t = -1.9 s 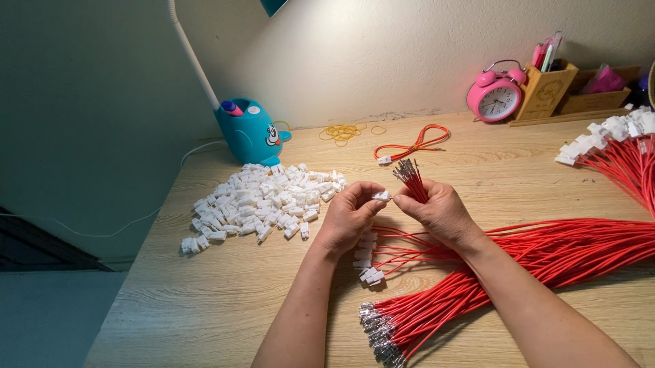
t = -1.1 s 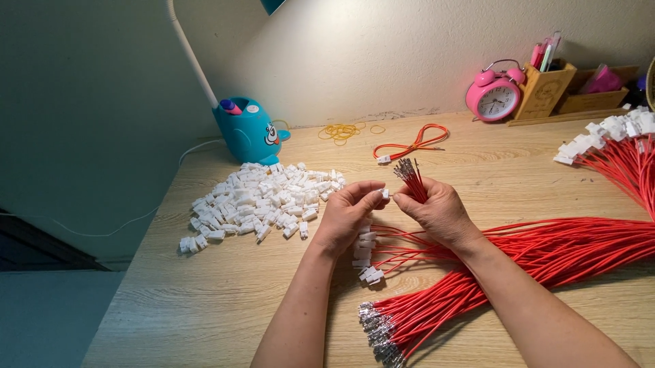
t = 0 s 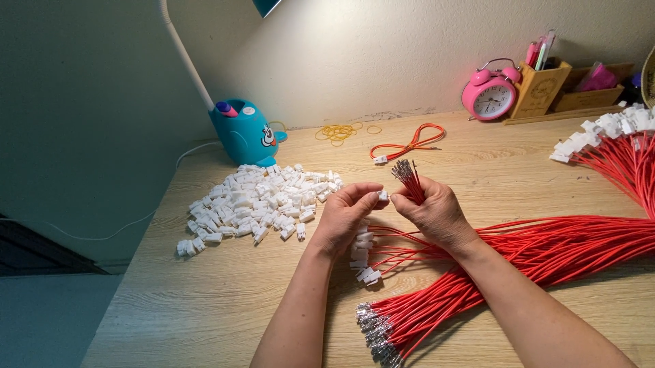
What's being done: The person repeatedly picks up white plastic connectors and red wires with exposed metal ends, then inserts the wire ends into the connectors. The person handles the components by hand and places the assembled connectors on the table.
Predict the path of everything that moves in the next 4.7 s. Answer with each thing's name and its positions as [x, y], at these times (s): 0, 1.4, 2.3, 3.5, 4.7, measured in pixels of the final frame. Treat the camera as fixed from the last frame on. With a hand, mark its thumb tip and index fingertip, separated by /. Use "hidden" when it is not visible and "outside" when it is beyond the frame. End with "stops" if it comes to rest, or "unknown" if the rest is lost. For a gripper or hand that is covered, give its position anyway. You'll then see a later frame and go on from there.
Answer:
left hand: [379, 194]/[382, 185] [366, 194]/[372, 183] [375, 196]/[379, 185] [384, 201]/[382, 185] [376, 199]/[375, 185]

